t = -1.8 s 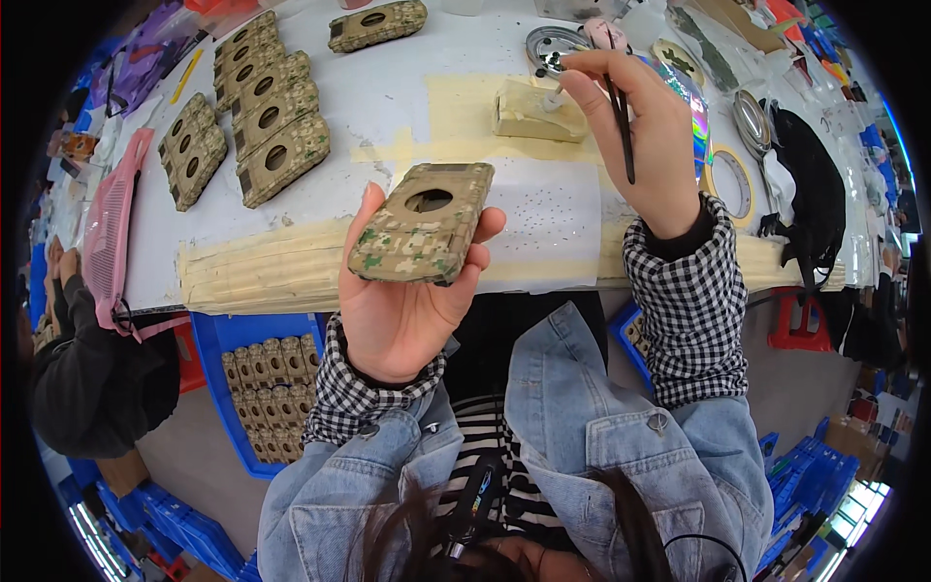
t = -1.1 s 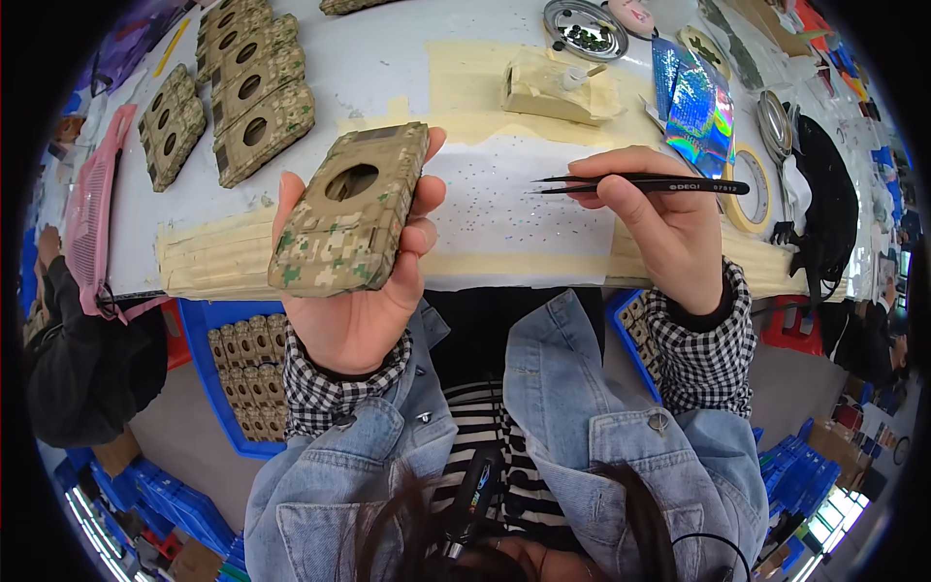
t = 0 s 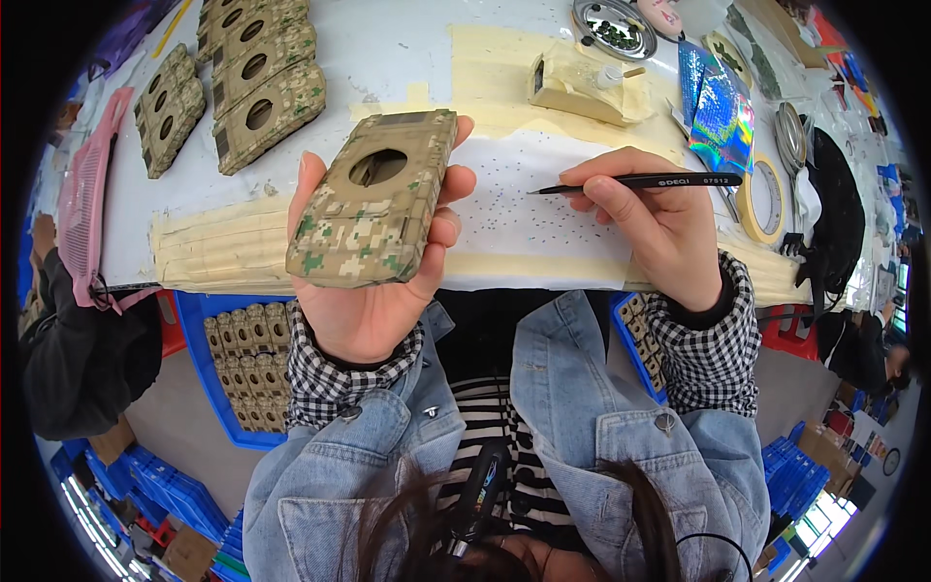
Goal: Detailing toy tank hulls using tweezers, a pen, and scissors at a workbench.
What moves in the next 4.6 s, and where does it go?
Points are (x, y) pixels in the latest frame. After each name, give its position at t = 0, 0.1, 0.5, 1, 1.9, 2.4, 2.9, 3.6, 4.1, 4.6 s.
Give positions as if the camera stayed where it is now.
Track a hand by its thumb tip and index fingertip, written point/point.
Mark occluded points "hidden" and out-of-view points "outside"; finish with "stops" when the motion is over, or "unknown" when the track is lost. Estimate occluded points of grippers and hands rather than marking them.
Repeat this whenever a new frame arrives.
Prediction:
camouflage toy tank hull: (373, 196) (373, 196) (374, 196) (373, 196) (371, 200) (372, 199) (373, 197) (380, 204) (387, 215) (381, 214)
black tweezers: (637, 182) (637, 182) (638, 181) (640, 180) (627, 254) (628, 249) (632, 247) (643, 231) (632, 255) (633, 254)
right hand: (591, 187)/(574, 180) (593, 186)/(576, 178) (591, 186)/(574, 178) (595, 186)/(578, 178) (572, 248)/(569, 214) (574, 243)/(571, 208) (576, 240)/(577, 208) (584, 223)/(587, 193) (582, 243)/(582, 212) unknown

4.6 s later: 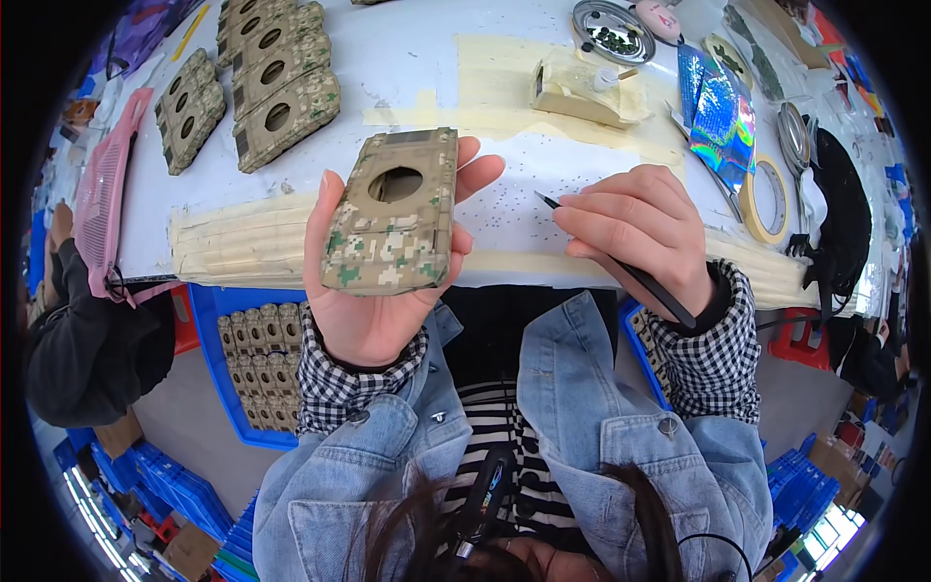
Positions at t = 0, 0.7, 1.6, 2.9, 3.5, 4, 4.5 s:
camouflage toy tank hull: (390, 211) (391, 210) (389, 211) (389, 212) (435, 204) (471, 223) (474, 220)
black tweezers: (632, 250) (633, 249) (643, 193) (642, 202) (728, 194) (740, 231) (731, 227)
left hand: (317, 171)/(453, 138) (320, 172)/(453, 138) (320, 172)/(448, 137) (317, 173)/(447, 140) (371, 159)/(496, 139) (415, 172)/(531, 167) (405, 166)/(520, 181)

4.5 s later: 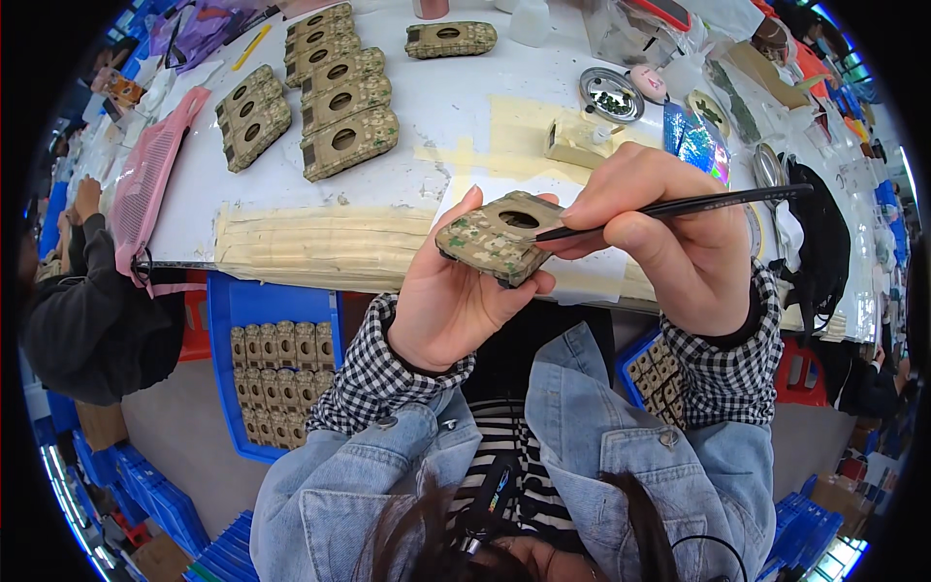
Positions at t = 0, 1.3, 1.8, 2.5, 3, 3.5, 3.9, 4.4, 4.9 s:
black tweezers: (675, 208) (667, 206) (665, 204) (662, 201) (663, 203) (662, 238) (652, 249) (657, 245) (660, 239)

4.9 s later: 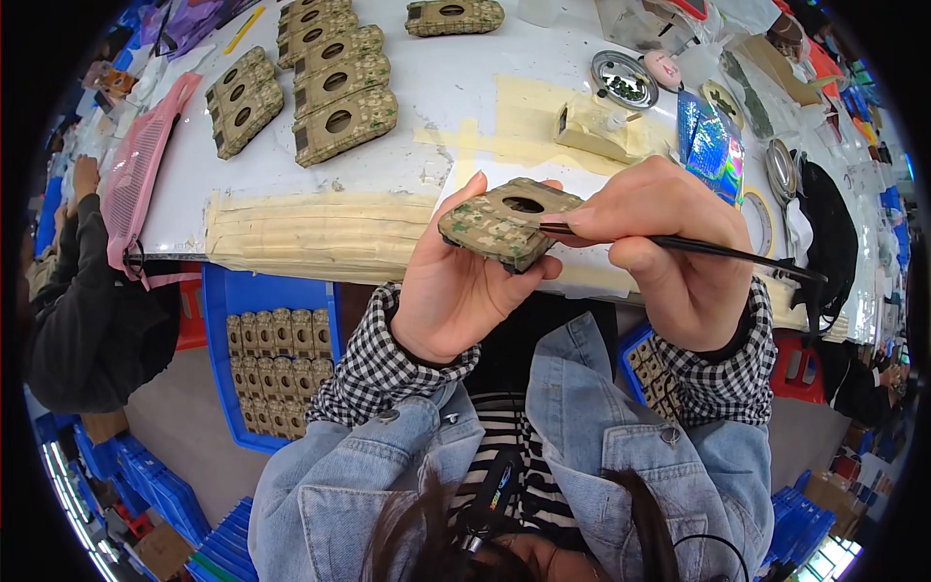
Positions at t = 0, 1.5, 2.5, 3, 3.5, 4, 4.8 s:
right hand: (605, 261)/(588, 219) (611, 251)/(585, 220) (610, 247)/(588, 217) (607, 245)/(586, 215) (624, 238)/(590, 210) stops

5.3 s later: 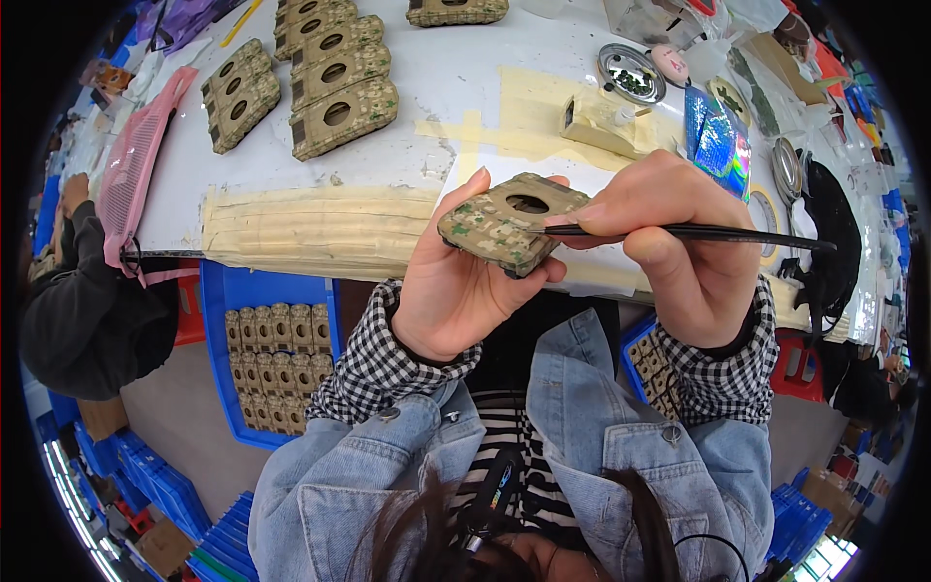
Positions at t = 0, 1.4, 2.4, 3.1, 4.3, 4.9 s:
camouflage toy tank hull: (512, 223) (505, 203) (289, 243) hidden hidden hidden
black tweezers: (691, 231) (794, 251) (764, 331) (727, 303) (630, 329) (626, 344)
left hand: (460, 169)/(552, 185) (434, 168)/(482, 120) (286, 247)/(276, 252) (285, 241)/(275, 245) (636, 342)/(643, 350) (637, 325)/(626, 371)
right hand: (630, 246)/(596, 214) (818, 278)/(780, 204) (788, 340)/(757, 308) (750, 310)/(704, 273) (666, 322)/(667, 276) (725, 253)/(728, 229)

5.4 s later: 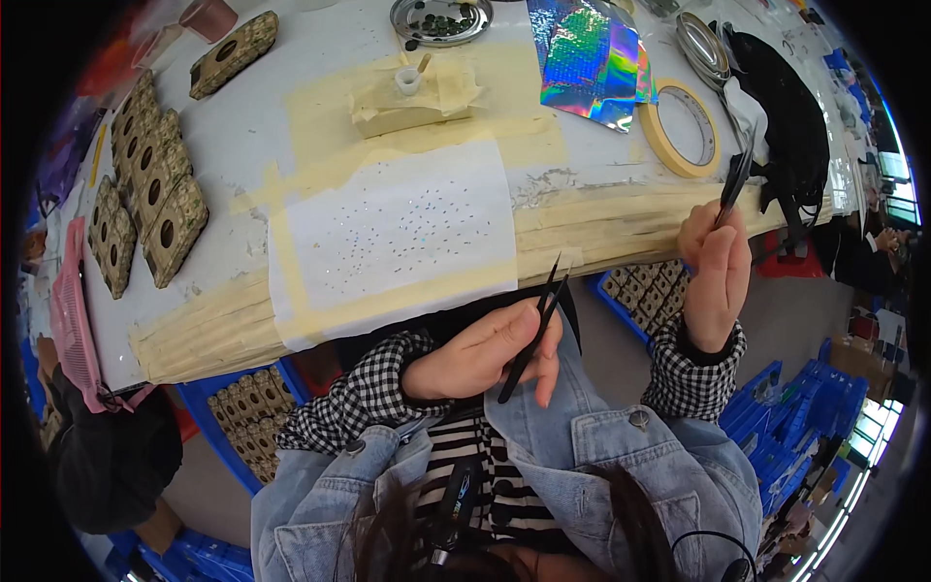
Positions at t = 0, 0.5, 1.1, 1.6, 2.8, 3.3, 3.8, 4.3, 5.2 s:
silver craft knife: (735, 186) (613, 280) (626, 282) (615, 280) (609, 273) (622, 276) (614, 279) (610, 274) (609, 267)
left hand: (529, 303)/(544, 354) (527, 300)/(545, 356) (531, 306)/(549, 358) (532, 307)/(550, 356) (546, 321)/(563, 333) (529, 306)/(572, 328) (527, 303)/(556, 339) (527, 302)/(552, 340) (527, 288)/(532, 334)
right hand: (718, 223)/(692, 226) (638, 295)/(657, 303) (639, 301)/(668, 303) (634, 298)/(665, 304) (629, 288)/(619, 246) (639, 291)/(631, 250) (630, 293)/(622, 253) (629, 290)/(621, 249) (630, 280)/(621, 243)

